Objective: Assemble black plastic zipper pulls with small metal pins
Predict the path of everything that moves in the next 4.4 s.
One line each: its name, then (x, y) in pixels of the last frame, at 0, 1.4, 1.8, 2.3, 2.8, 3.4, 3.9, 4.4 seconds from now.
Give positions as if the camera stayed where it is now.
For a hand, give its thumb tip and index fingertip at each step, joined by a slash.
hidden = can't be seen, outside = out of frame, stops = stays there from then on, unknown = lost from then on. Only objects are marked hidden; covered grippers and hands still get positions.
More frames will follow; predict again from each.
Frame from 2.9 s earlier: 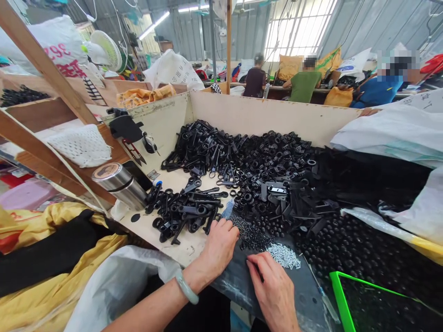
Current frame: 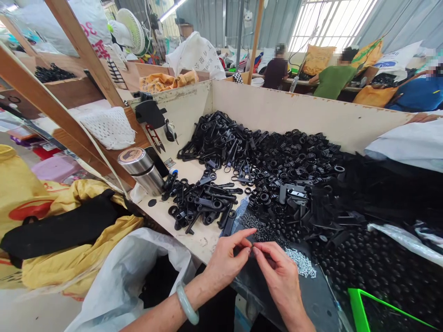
black plastic pull with ring end: (229, 224) (229, 224) (229, 224) (229, 224) (229, 224) (231, 218) (244, 285) (244, 290)
left hand: (249, 250)/(257, 231) (229, 235)/(229, 238) (233, 249)/(233, 249) (261, 275)/(256, 280) (259, 277)/(257, 283) (228, 234)/(236, 232) (244, 265)/(245, 252) (250, 290)/(244, 257)
right hand: (256, 250)/(251, 247) (260, 272)/(256, 266) (260, 272)/(255, 265) (264, 281)/(257, 272) (262, 283)/(256, 276) (260, 277)/(256, 275) (267, 282)/(262, 279) (259, 288)/(252, 281)

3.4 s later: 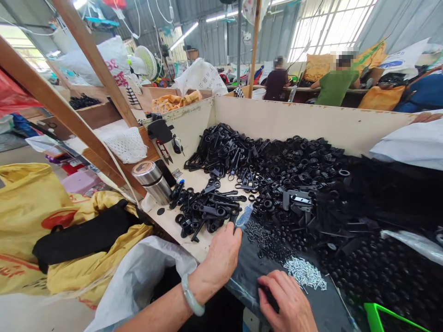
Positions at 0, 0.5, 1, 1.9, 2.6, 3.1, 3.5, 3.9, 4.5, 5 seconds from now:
black plastic pull with ring end: (233, 224) (243, 290) (240, 294) (251, 264) (241, 247) (246, 247) (251, 262) stops
left hand: (232, 242)/(240, 239) (247, 272)/(249, 259) (254, 298)/(249, 266) (245, 273)/(258, 251) (231, 259)/(249, 247) (242, 260)/(249, 265) (258, 277)/(260, 281) (259, 286)/(263, 290) (257, 280)/(256, 276) (260, 280)/(256, 273)
right hand: (264, 286)/(260, 285) (270, 290)/(265, 287) (262, 297)/(256, 288) (267, 282)/(262, 277) (271, 281)/(264, 282) (266, 278)/(262, 280) (271, 285)/(266, 286) (271, 290)/(265, 291) (265, 287)/(260, 279) (267, 283)/(262, 278)

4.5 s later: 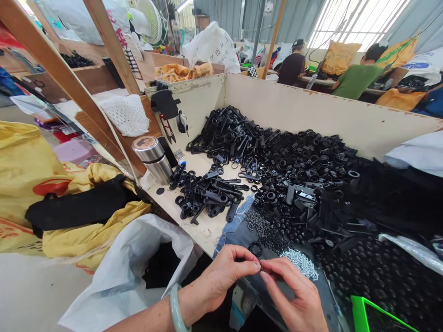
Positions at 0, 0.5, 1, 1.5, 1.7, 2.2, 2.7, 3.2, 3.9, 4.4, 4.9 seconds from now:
black plastic pull with ring end: (255, 250) (255, 250) (255, 250) (259, 256) (258, 259) (253, 256) (250, 254) (249, 254) (254, 262) (251, 264) (254, 254)
left hand: (256, 268)/(255, 263) (260, 268)/(255, 260) (264, 266)/(265, 266) (258, 275)/(261, 252) (260, 280)/(264, 263) (257, 278)/(267, 262) (255, 277)/(266, 261) (257, 277)/(266, 259) (254, 282)/(259, 262) (250, 279)/(256, 256) (259, 252)/(252, 251)
right hand: (265, 275)/(260, 267) (266, 272)/(262, 267) (270, 270)/(267, 269) (269, 270)/(265, 269) (266, 268)/(262, 268) (264, 272)/(256, 264) (263, 274)/(255, 265) (261, 269)/(257, 266) (256, 270)/(248, 259) (277, 288)/(261, 267) (309, 282)/(295, 266)

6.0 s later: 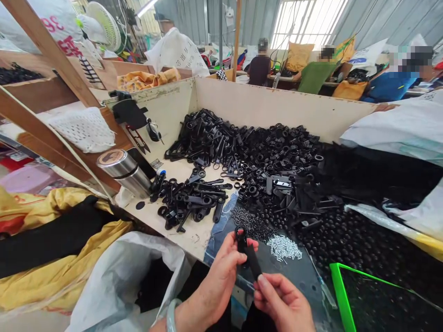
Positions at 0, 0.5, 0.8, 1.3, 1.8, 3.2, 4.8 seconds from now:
black plastic pull with ring end: (246, 251) (244, 254) (242, 254) (247, 259) (248, 247) (259, 271) (260, 267)
left hand: (246, 255)/(251, 239) (249, 251)/(253, 246) (249, 249)/(252, 250) (252, 256)/(257, 257) (242, 240)/(246, 227) (263, 268)/(271, 264) (265, 272)/(268, 268)

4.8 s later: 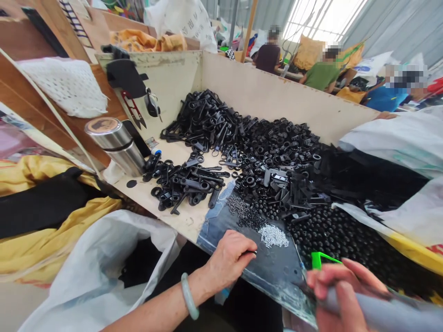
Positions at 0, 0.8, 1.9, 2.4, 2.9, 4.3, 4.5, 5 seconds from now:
black plastic pull with ring end: (251, 252) (249, 254) (250, 251) (143, 255) hidden hidden hidden hidden
black plastic pull with ring end: (214, 197) (214, 197) (214, 197) (214, 197) (215, 196) (206, 220) stops
gray electric screwdriver: hidden (332, 257) (376, 302) hidden hidden hidden hidden hidden
left hand: (254, 257)/(258, 253) (252, 255)/(258, 257) (256, 255)/(257, 254) (144, 257)/(149, 249) (214, 214)/(218, 205) (204, 219)/(204, 221) (200, 215)/(202, 211) (236, 248)/(232, 256)

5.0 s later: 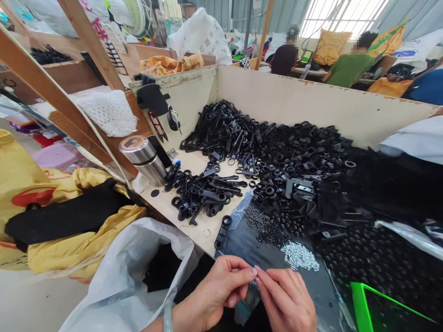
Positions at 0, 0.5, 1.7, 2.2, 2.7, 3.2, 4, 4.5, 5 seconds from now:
left hand: (257, 269)/(253, 276) (256, 262)/(255, 266) (262, 263)/(261, 269) (247, 255)/(255, 254) (265, 256)/(262, 263) (264, 263)/(261, 272) (260, 264)/(255, 265) (261, 269)/(256, 271) (234, 249)/(235, 250)
right hand: (263, 281)/(254, 270) (278, 247)/(275, 249) (267, 277)/(263, 272) (270, 269)/(265, 264) (275, 271)/(272, 265) (268, 269)/(263, 268) (267, 275)/(262, 267) (266, 275)/(264, 272) (270, 272)/(268, 271)

